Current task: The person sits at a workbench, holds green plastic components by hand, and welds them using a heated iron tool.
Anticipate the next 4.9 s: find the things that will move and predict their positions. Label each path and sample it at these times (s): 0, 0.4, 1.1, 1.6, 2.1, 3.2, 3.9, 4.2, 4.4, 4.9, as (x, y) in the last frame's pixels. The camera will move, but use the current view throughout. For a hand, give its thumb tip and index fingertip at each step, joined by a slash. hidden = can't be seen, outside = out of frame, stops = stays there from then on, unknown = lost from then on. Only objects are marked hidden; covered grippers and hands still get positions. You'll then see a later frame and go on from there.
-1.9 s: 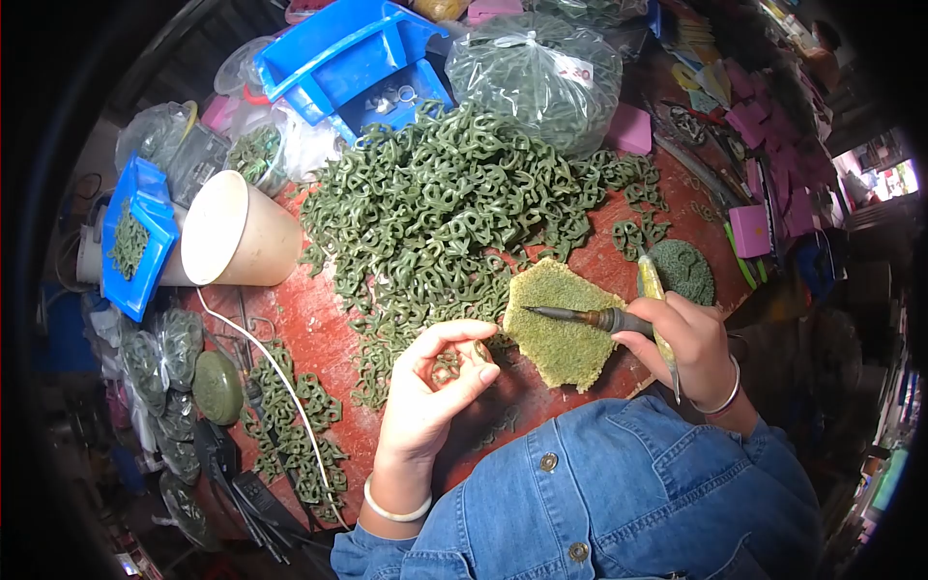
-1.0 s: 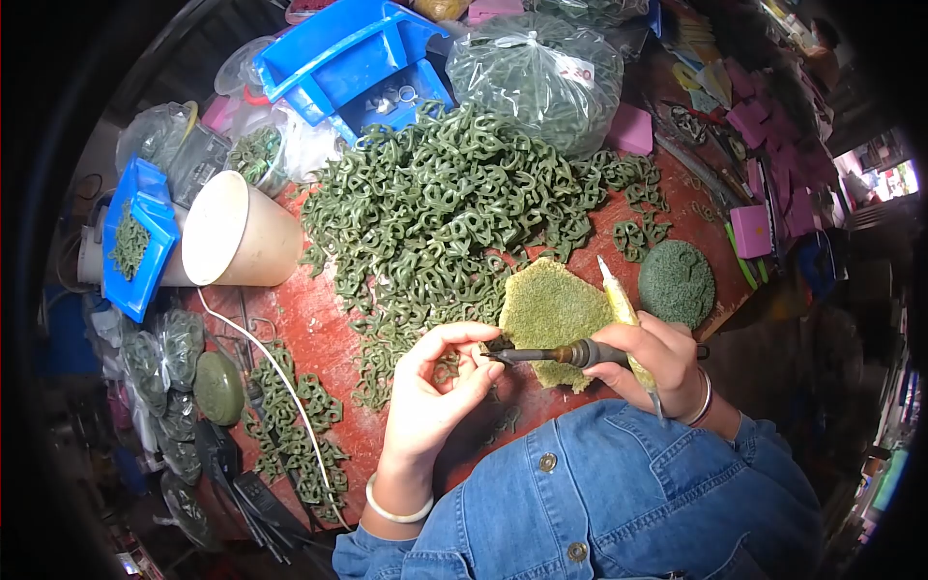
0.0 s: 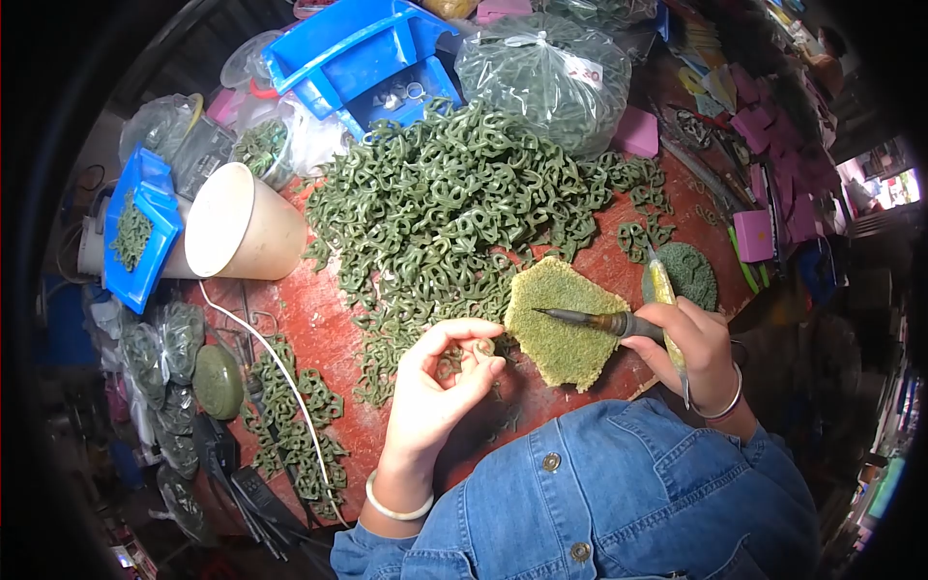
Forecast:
soldering iron with dark handle: (622, 325) (625, 321) (622, 318) (621, 319) (598, 337) (605, 336) (596, 345) (588, 343) (583, 347) (580, 346)
craft knife with yellow handle: (668, 312) (673, 312) (670, 311) (667, 309) (643, 317) (650, 318) (642, 320) (632, 321) stops
small green plastic piece: hidden hidden (462, 336) (465, 331) (465, 333) (475, 339) (472, 336) (476, 337) (478, 338) (481, 342)
left hand: (499, 364)/(492, 331) (510, 366)/(500, 359) (461, 340)/(452, 340) (456, 347)/(456, 314) (460, 349)/(463, 303) (480, 359)/(471, 312) (481, 359)/(474, 310) (480, 357)/(476, 310) (477, 358)/(480, 312) (478, 361)/(485, 315)
right hand: (627, 342)/(643, 315) (632, 337)/(648, 312) (628, 337)/(645, 312) (623, 338)/(639, 309) (597, 356)/(614, 324) (604, 354)/(621, 322) (598, 360)/(613, 329) (586, 361)/(603, 328) stops

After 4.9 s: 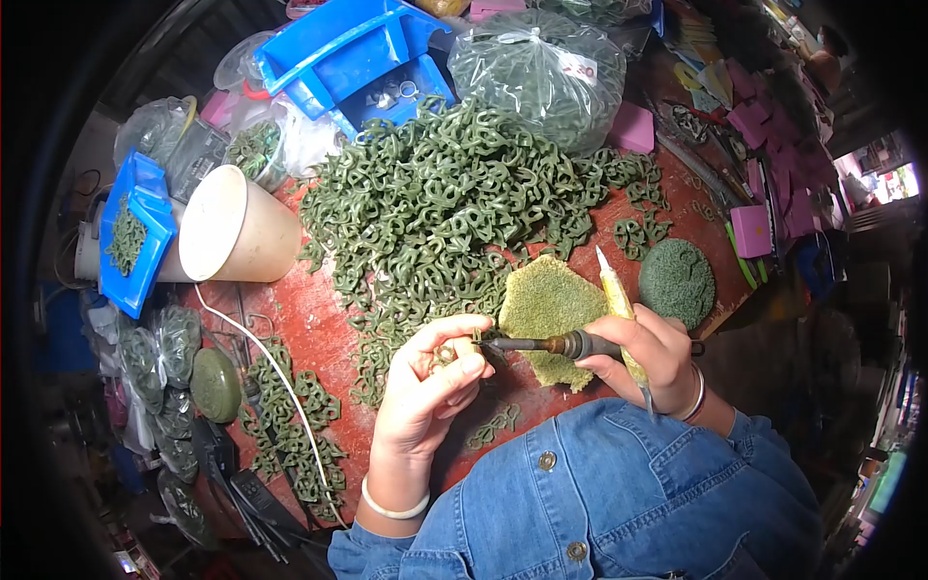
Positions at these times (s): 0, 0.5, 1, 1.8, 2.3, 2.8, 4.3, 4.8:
soldering iron with dark handle: (577, 345) (574, 346) (610, 321) (604, 321) (604, 320) (612, 315) stops
craft knife with yellow handle: (622, 319) (621, 319) (657, 313) (651, 315) (650, 316) (660, 310) stops
left hand: (474, 361)/(480, 314) (474, 362)/(480, 316) (490, 365)/(477, 315) (499, 371)/(483, 320) (501, 373)/(485, 324) (482, 351)/(471, 345) (464, 354)/(464, 309) (467, 355)/(469, 308)
right hand: (579, 362)/(594, 329) (579, 364)/(594, 329) (621, 340)/(635, 311) stops

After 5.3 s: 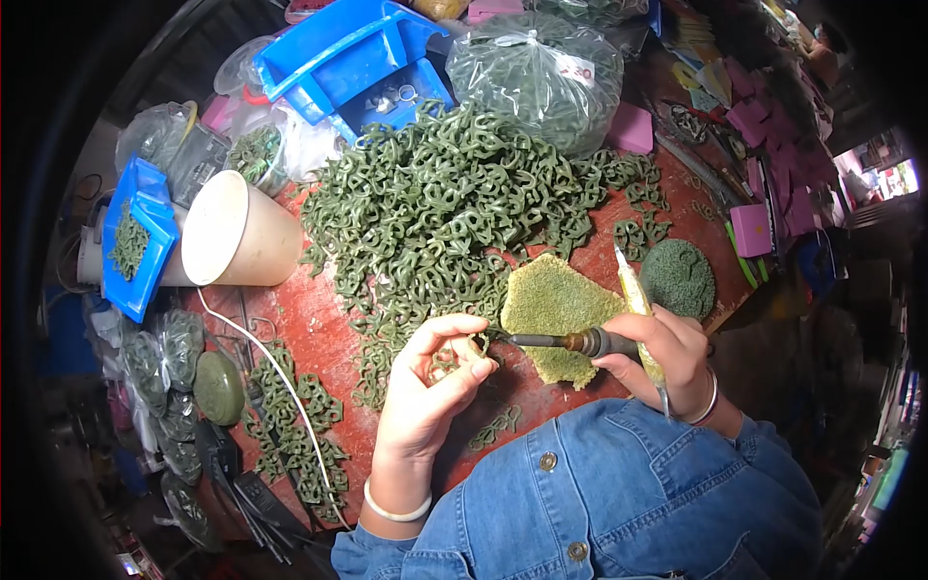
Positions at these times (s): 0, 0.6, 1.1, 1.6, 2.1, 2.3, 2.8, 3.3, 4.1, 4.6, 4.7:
soldering iron with dark handle: (596, 344) (588, 347) (589, 345) (597, 341) (616, 319) (616, 319) (614, 319) (616, 320) (612, 321) (603, 331) (602, 333)
craft knife with yellow handle: (641, 318) (635, 322) (635, 321) (644, 315) (664, 309) (663, 309) (662, 311) (664, 309) (658, 311) (651, 314) (650, 316)
left hand: (487, 364)/(475, 319) (489, 368)/(478, 320) (494, 372)/(484, 327) (492, 369)/(481, 325) (484, 358)/(479, 353) (485, 364)/(484, 352) (474, 354)/(466, 353) (458, 349)/(456, 321) (464, 353)/(463, 309) stops
right hand: (596, 362)/(611, 328) (588, 365)/(605, 333) (589, 363)/(605, 331) (597, 359)/(614, 326) (625, 338)/(641, 309) (622, 338)/(639, 309) (624, 340)/(640, 310) (622, 339)/(639, 311) (620, 340)/(637, 311) (608, 347)/(625, 317) (606, 348)/(622, 319)

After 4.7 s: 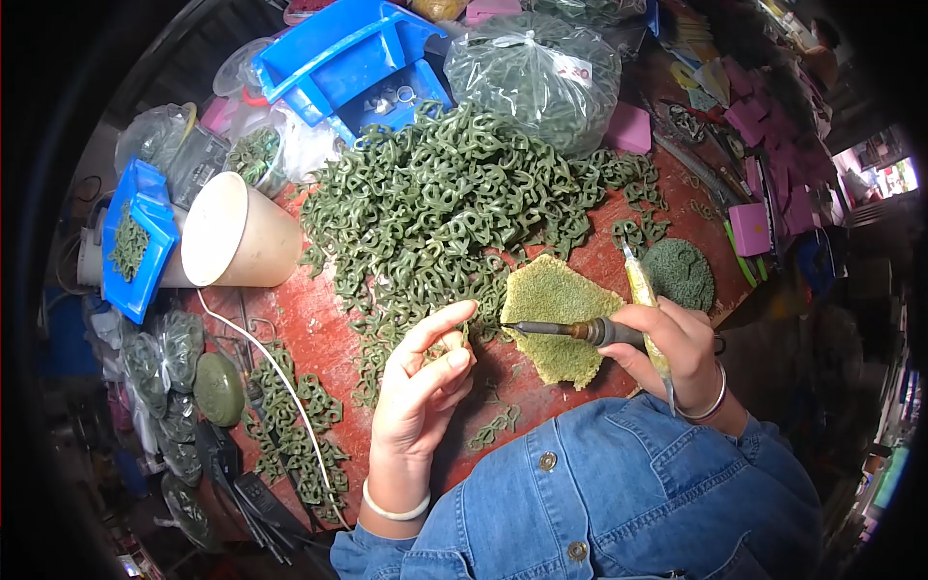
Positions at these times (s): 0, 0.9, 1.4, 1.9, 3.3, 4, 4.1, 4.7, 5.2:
soldering iron with dark handle: (600, 332) (602, 331) (609, 320) (608, 322) (583, 341) (620, 324) stops
craft knife with yellow handle: (648, 315) (648, 314) (656, 312) (655, 313) (628, 319) (667, 314) stops
left hand: (464, 357)/(464, 306) (481, 365)/(468, 315) (485, 366)/(469, 316) (485, 364)/(470, 316) (493, 374)/(476, 331) (477, 346)/(468, 346) (478, 348)/(466, 348) (469, 358)/(458, 358) (454, 354)/(448, 337)
right hand: (605, 348)/(620, 318) (605, 348)/(621, 318) (616, 340)/(632, 311) (610, 340)/(625, 311) (584, 360)/(601, 327) (626, 341)/(644, 312) (627, 340)/(645, 312) (630, 338)/(647, 310) (623, 340)/(640, 312)

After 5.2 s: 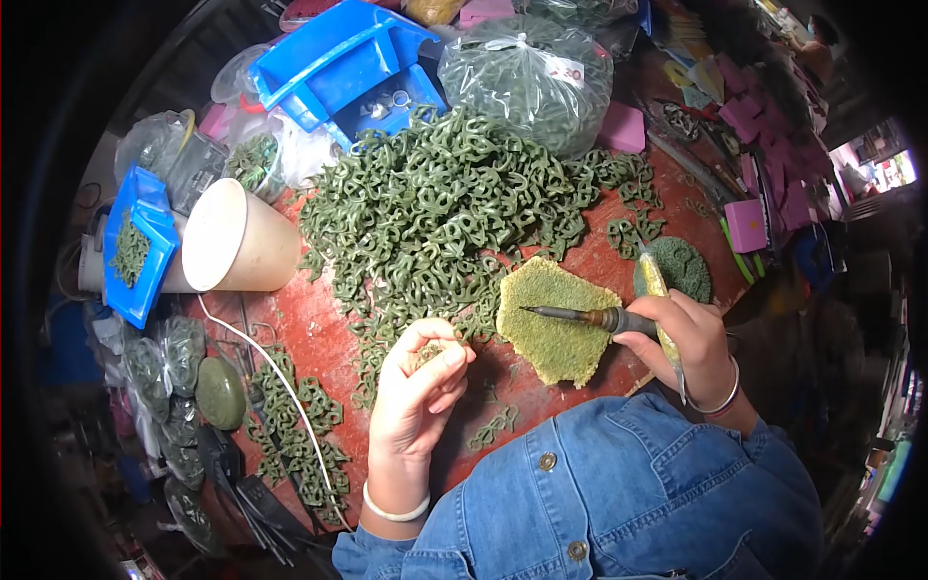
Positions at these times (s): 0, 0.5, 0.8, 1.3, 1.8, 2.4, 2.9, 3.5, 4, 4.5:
soldering iron with dark handle: (615, 320) (600, 329) (590, 337) (590, 337) (574, 346) (608, 324) (590, 346) (577, 356) (575, 357) (577, 342)
craft knife with yellow handle: (661, 309) (648, 310) (635, 315) (634, 315) (619, 321) (654, 310) (634, 321) (621, 325) stops
small green plastic piece: (460, 339) (463, 336) (464, 339) (462, 340) (470, 344) (473, 348) (469, 338) (469, 341) (468, 341) (475, 349)
left hand: (451, 355)/(445, 338) (453, 358)/(459, 316) (457, 361)/(459, 317) (457, 364)/(459, 310) (466, 367)/(472, 318) (488, 373)/(474, 323) (474, 358)/(467, 315) (467, 358)/(463, 313) (469, 359)/(464, 313) (484, 372)/(474, 326)
right hand: (619, 339)/(635, 311) (603, 345)/(620, 312) (591, 357)/(606, 324) (590, 357)/(605, 324) (575, 364)/(589, 331) (611, 345)/(626, 314) (593, 362)/(606, 329) (583, 373)/(594, 337) (581, 376)/(593, 339) (580, 361)/(595, 328)

